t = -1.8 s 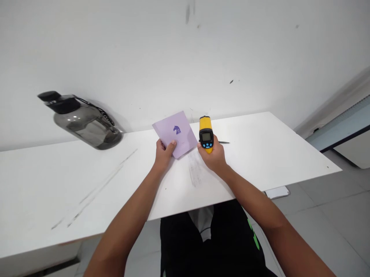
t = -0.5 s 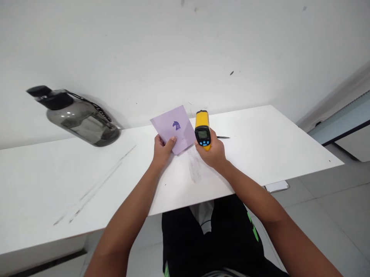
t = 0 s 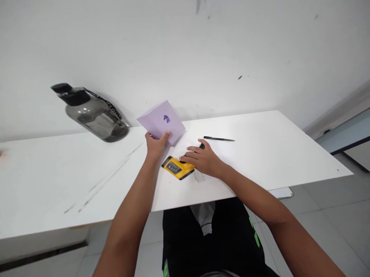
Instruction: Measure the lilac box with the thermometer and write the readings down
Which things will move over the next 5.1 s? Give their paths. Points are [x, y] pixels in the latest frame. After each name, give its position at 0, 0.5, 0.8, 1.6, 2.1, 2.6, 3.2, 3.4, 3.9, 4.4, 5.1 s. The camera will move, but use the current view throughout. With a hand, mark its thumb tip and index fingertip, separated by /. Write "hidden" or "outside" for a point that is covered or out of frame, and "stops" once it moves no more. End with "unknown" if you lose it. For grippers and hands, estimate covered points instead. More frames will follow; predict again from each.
black pen: [219, 138] [219, 138] [213, 138] [231, 151] [219, 154] [218, 153] [219, 153] [218, 153] [219, 152] [218, 144] [221, 151]
left hand: [170, 132]/[155, 130] [177, 139]/[158, 131] [178, 140]/[155, 128] [229, 220]/[234, 184] [225, 218]/[233, 185] [224, 217]/[232, 184] [225, 214]/[232, 185] [224, 213]/[232, 185] [223, 212]/[233, 185] [225, 206]/[229, 187] [175, 138]/[145, 121]
right hand: [193, 158]/[181, 159] [189, 157]/[171, 163] [214, 139]/[212, 132] [212, 144]/[210, 150] [201, 155]/[211, 161] [201, 155]/[211, 161] [202, 154]/[211, 161] [202, 154]/[212, 160] [203, 153]/[213, 159] [204, 149]/[209, 156] [221, 143]/[213, 141]

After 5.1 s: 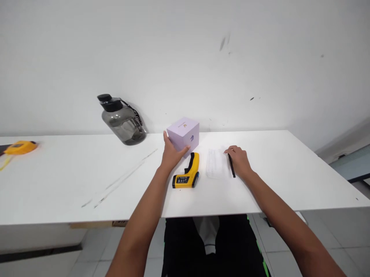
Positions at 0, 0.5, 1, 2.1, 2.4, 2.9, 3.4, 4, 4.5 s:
lilac box: [183, 135] [184, 135] [183, 135] [193, 141] [193, 142] [190, 139] [185, 136] stops
yellow infrared thermometer: [188, 174] [186, 176] [190, 178] [211, 151] [212, 151] [225, 144] [227, 143] [223, 145] [222, 145]
left hand: [189, 148]/[164, 130] [188, 149]/[167, 133] [185, 147]/[170, 136] [195, 150]/[183, 143] [196, 151]/[184, 143] [194, 149]/[178, 140] [191, 148]/[174, 141] stops
right hand: [231, 157]/[223, 154] [208, 172]/[189, 165] [199, 192]/[190, 172] [206, 161]/[206, 157] [206, 161]/[207, 158] [218, 153]/[222, 149] [220, 152]/[225, 147] [217, 154]/[221, 149] [217, 154]/[220, 149]

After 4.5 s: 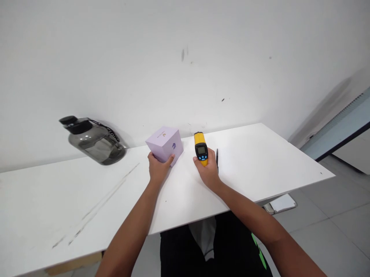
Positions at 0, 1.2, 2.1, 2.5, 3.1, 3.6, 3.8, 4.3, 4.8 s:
lilac box: [165, 145] [156, 144] stops
yellow infrared thermometer: [201, 148] [183, 167] [177, 169] stops
black pen: [217, 159] [217, 159] [217, 163] [229, 141] [222, 164] stops
left hand: [173, 156]/[156, 152] [166, 153]/[147, 152] [206, 182]/[207, 170] [205, 183]/[208, 174] [203, 179]/[201, 169] [204, 178]/[201, 169] [205, 183]/[201, 169] [203, 178]/[200, 168] [203, 177]/[200, 168]
right hand: [196, 158]/[199, 152] [187, 178]/[184, 163] [221, 159]/[218, 158] [225, 143]/[223, 145] [208, 161]/[209, 170] stops

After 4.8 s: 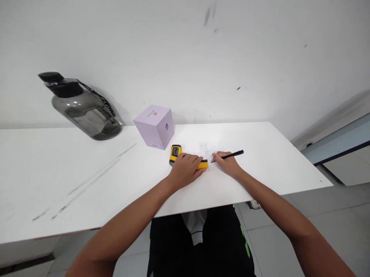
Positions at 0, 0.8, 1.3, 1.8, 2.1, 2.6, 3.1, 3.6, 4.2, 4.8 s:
lilac box: [155, 126] [155, 126] [155, 126] [155, 126] [155, 126] [155, 126] [155, 126] [155, 126] [155, 126] [164, 131]
yellow infrared thermometer: [178, 155] [178, 155] [178, 155] [178, 155] [178, 155] [178, 155] [178, 155] [178, 155] [194, 162] [200, 141]
black pen: [228, 156] [228, 157] [230, 154] [229, 154] [228, 154] [228, 155] [221, 162] [217, 150] [226, 150] [226, 150]
left hand: [205, 169]/[203, 159] [205, 169]/[203, 159] [205, 169]/[203, 159] [205, 169]/[202, 159] [205, 170]/[202, 159] [205, 169]/[203, 159] [205, 169]/[203, 159] [204, 170]/[202, 160] [196, 161]/[191, 142] [160, 132]/[155, 135]
right hand: [213, 154]/[213, 162] [213, 154]/[214, 164] [215, 152]/[215, 161] [214, 151]/[214, 161] [214, 152]/[214, 161] [213, 151]/[213, 160] [216, 152]/[215, 148] [228, 148]/[226, 143] [197, 169]/[193, 152] [205, 141]/[195, 141]

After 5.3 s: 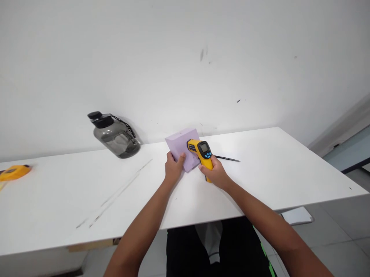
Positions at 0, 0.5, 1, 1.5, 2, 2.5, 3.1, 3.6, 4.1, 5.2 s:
lilac box: [183, 148] [183, 149] [183, 149] [184, 149] [184, 148] [184, 147] [184, 148] [184, 148] [184, 148] [168, 142]
yellow infrared thermometer: [202, 155] [201, 155] [200, 154] [212, 147] [212, 147] [211, 148] [212, 148] [212, 148] [212, 148] [195, 157]
left hand: [183, 153]/[176, 152] [183, 153]/[176, 152] [183, 154]/[177, 152] [182, 153]/[176, 151] [181, 152]/[176, 152] [182, 152]/[176, 152] [182, 152]/[176, 152] [182, 152]/[176, 151] [182, 153]/[176, 151] [179, 151]/[162, 148]
right hand: [199, 166]/[198, 156] [198, 167]/[197, 158] [199, 167]/[199, 158] [207, 158]/[214, 144] [208, 158]/[213, 144] [207, 160]/[213, 145] [207, 159]/[213, 145] [207, 160]/[212, 146] [207, 160]/[212, 148] [198, 167]/[199, 149]

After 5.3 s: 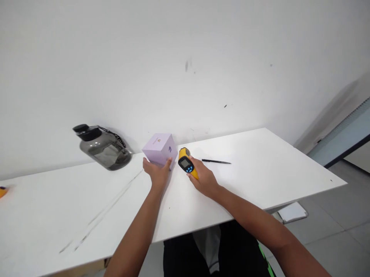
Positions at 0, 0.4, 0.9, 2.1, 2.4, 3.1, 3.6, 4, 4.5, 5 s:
yellow infrared thermometer: [186, 163] [184, 169] [190, 177] [181, 172] stops
black pen: [216, 162] [216, 162] [216, 162] [229, 173] [224, 170] stops
right hand: [190, 173]/[188, 156] [185, 180]/[183, 167] [197, 165]/[195, 160] [212, 167]/[211, 168] [207, 170]/[214, 177] stops

